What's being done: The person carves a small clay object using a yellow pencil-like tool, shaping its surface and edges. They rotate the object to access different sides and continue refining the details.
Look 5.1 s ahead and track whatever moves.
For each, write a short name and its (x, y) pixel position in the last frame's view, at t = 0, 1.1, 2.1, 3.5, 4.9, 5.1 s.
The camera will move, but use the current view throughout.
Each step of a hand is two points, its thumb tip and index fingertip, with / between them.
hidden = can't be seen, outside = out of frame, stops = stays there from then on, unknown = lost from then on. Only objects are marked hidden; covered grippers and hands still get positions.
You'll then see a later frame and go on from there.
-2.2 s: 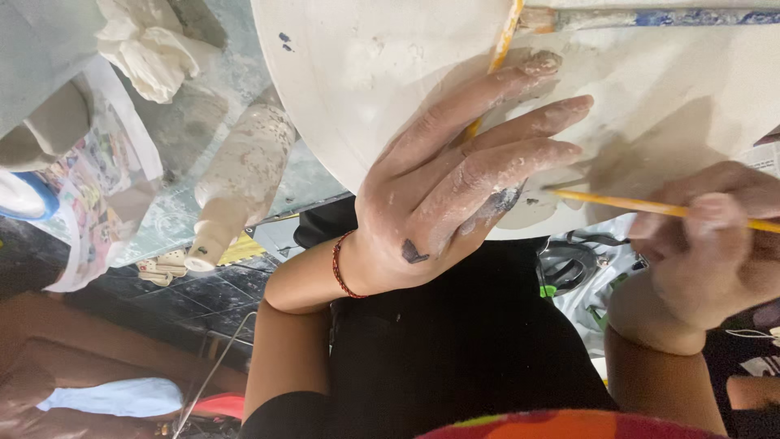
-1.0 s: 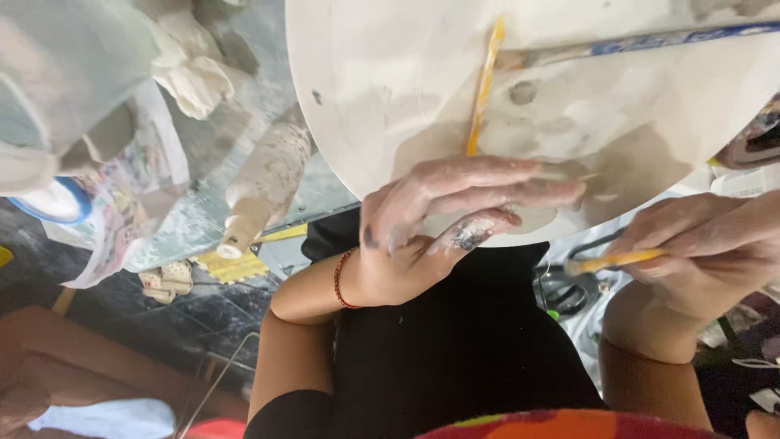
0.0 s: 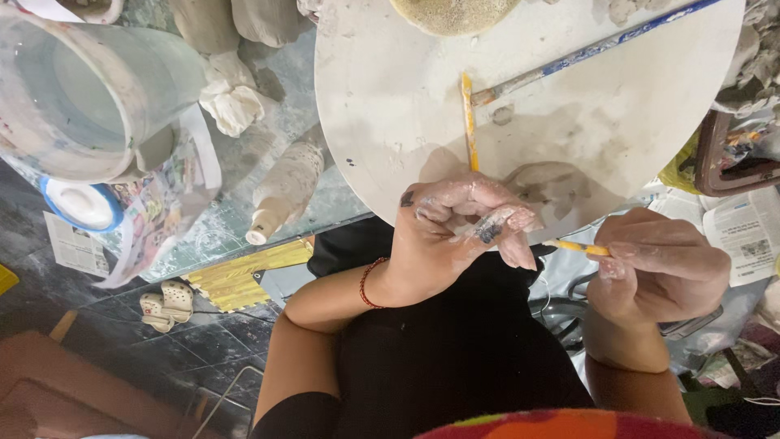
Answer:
yellow pencil-like carving tool: (600, 250) (612, 253) (617, 247) (610, 259) (625, 258) (611, 248)
left hand: (510, 221)/(520, 220) (517, 234)/(534, 231) (511, 221)/(535, 221) (517, 237)/(532, 219) (515, 231)/(522, 200) (480, 204)/(485, 180)
right hand: (613, 252)/(628, 240) (621, 253)/(652, 249) (628, 247)/(646, 251) (632, 265)/(654, 256) (628, 265)/(632, 240) (616, 254)/(633, 246)

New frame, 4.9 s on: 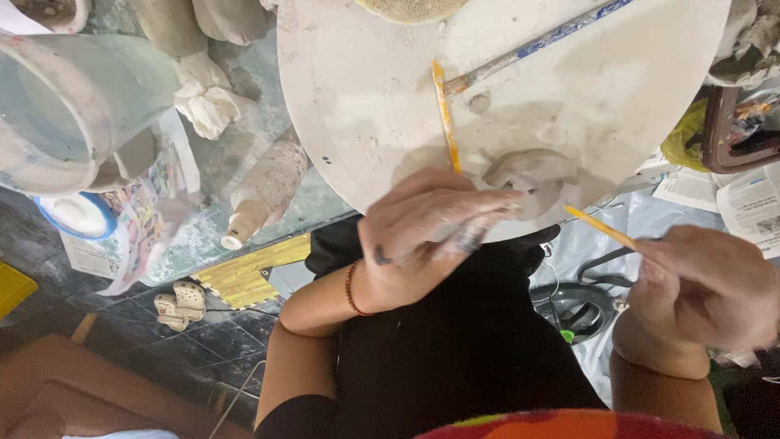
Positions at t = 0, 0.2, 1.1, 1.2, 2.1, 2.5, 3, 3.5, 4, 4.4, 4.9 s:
yellow pencil-like carving tool: (628, 241) (613, 231) (592, 231) (579, 227) (603, 237) (644, 221) (643, 203) (640, 222) (727, 235) (691, 230) (663, 235)
left hand: (508, 221)/(512, 190) (469, 195)/(472, 170) (472, 194)/(472, 169) (474, 194)/(474, 170) (484, 234)/(490, 223) (507, 238)/(515, 226) (523, 235)/(528, 234) (528, 235)/(534, 232) (533, 232)/(539, 222) (540, 239)/(542, 224) (546, 247)/(552, 232)
right hand: (631, 249)/(634, 223) (619, 237)/(636, 228) (590, 220)/(611, 217) (586, 220)/(607, 221) (603, 229)/(634, 234) (649, 233)/(670, 241) (648, 217)/(654, 222) (638, 245)/(660, 240) (732, 242)/(722, 239) (680, 238)/(709, 242) (644, 236)/(659, 234)

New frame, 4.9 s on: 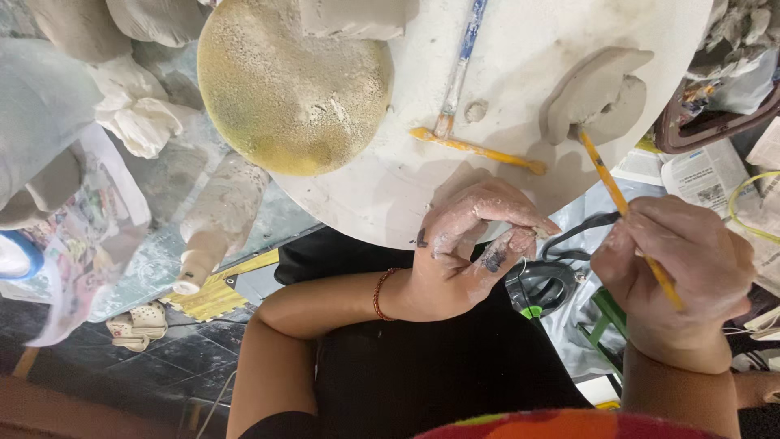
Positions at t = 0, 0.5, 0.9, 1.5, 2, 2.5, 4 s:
yellow pencil-like carving tool: (630, 219) (630, 209) (661, 161) (656, 196) (628, 199) (638, 209) (597, 238)
small carved clay object: (597, 96) (597, 96) (597, 96) (597, 96) (597, 96) (597, 96) (584, 128)
left hand: (523, 242)/(529, 227) (530, 238)/(534, 230) (524, 239)/(533, 229) (531, 237)/(536, 220) (525, 237)/(534, 222) (524, 232)/(526, 220) (543, 204)/(543, 176)
right hand: (613, 223)/(626, 219) (597, 196)/(632, 202) (634, 149)/(657, 150) (633, 178)/(653, 186) (595, 184)/(622, 185) (616, 201)/(649, 194) (563, 254)/(592, 230)

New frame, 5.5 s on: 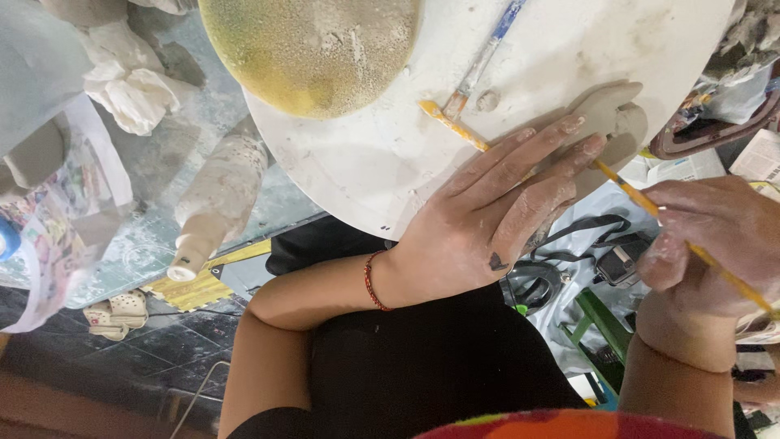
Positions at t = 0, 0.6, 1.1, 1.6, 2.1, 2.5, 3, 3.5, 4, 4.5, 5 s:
yellow pencil-like carving tool: (682, 237) (671, 246) (634, 244) (658, 257) (619, 242) (650, 249) (625, 241) (657, 255) (615, 244) (630, 231) (617, 240)
left hand: (557, 208)/(580, 165) (572, 205)/(586, 159) (556, 197)/(593, 164) (549, 201)/(597, 167) (549, 206)/(595, 161) (545, 206)/(571, 165) (540, 200)/(578, 160) (545, 201)/(569, 161) (538, 207)/(565, 160) (548, 207)/(564, 172) (551, 205)/(569, 163)
right hand: (662, 206)/(666, 215) (631, 261)/(641, 262) (601, 241)/(653, 237) (628, 244)/(652, 241) (596, 235)/(628, 239) (596, 249)/(657, 231) (599, 238)/(634, 236) (630, 253)/(671, 238) (590, 241)/(623, 234) (618, 238)/(644, 234) (604, 242)/(632, 245)

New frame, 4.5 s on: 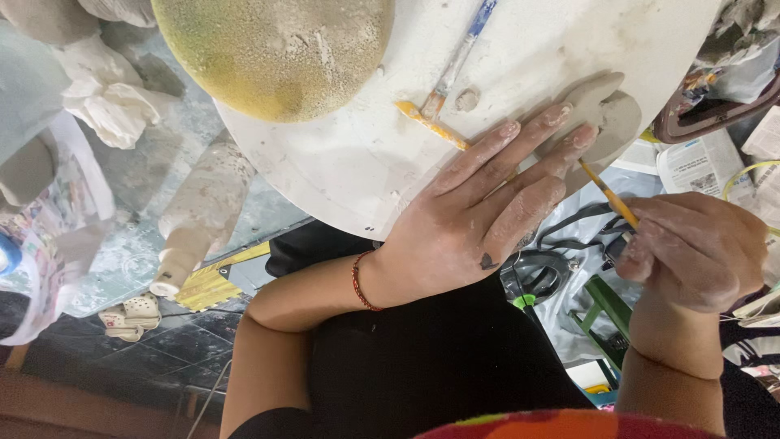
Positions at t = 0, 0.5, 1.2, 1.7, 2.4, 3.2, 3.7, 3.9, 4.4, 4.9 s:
yellow pencil-like carving tool: (634, 223) (620, 234) (644, 236) (657, 234) (633, 237) (671, 229) (647, 227) (640, 230) (643, 226) (705, 206)
left hand: (547, 202)/(562, 166) (550, 199)/(567, 156) (546, 199)/(561, 157) (547, 197)/(554, 165) (538, 192)/(532, 188) (540, 191)/(549, 169) (538, 193)/(537, 179) (535, 199)/(544, 176) (538, 192)/(532, 188) (528, 195)/(521, 195)
right hand: (621, 231)/(649, 226) (606, 236)/(636, 239) (636, 237)/(648, 232) (659, 227)/(663, 223) (622, 223)/(632, 225) (627, 199)/(643, 202) (598, 201)/(646, 201) (604, 215)/(648, 214) (601, 207)/(644, 206) (694, 203)/(708, 187)

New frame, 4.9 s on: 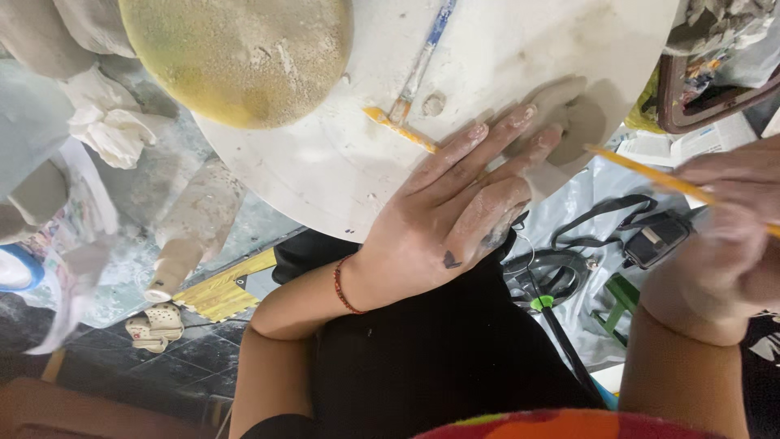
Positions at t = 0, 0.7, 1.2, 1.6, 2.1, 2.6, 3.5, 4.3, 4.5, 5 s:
yellow pencil-like carving tool: (695, 193) (659, 212) (643, 228) (601, 226) (584, 238) (621, 276) (586, 235) (614, 253) (590, 237) (606, 237)
small carved clay object: (567, 121) (504, 178) stops
round white turntable: (429, 67) (422, 65) (413, 67) stops
left hand: (514, 191)/(507, 192) (446, 208)/(437, 203) (492, 268)/(493, 249) (491, 240)/(516, 214) (494, 238)/(497, 229) (501, 243)/(501, 231) (501, 249)/(509, 230) (500, 242)/(507, 224) (500, 243)/(506, 227) (492, 238)/(505, 225)
right hand: (683, 190)/(697, 174) (677, 218)/(671, 191) (601, 236)/(621, 198) (585, 217)/(593, 206) (557, 241)/(584, 217) (588, 244)/(606, 256) (568, 189)/(575, 211) (576, 236)/(587, 219) (568, 223)/(576, 211) (573, 192)/(579, 207)

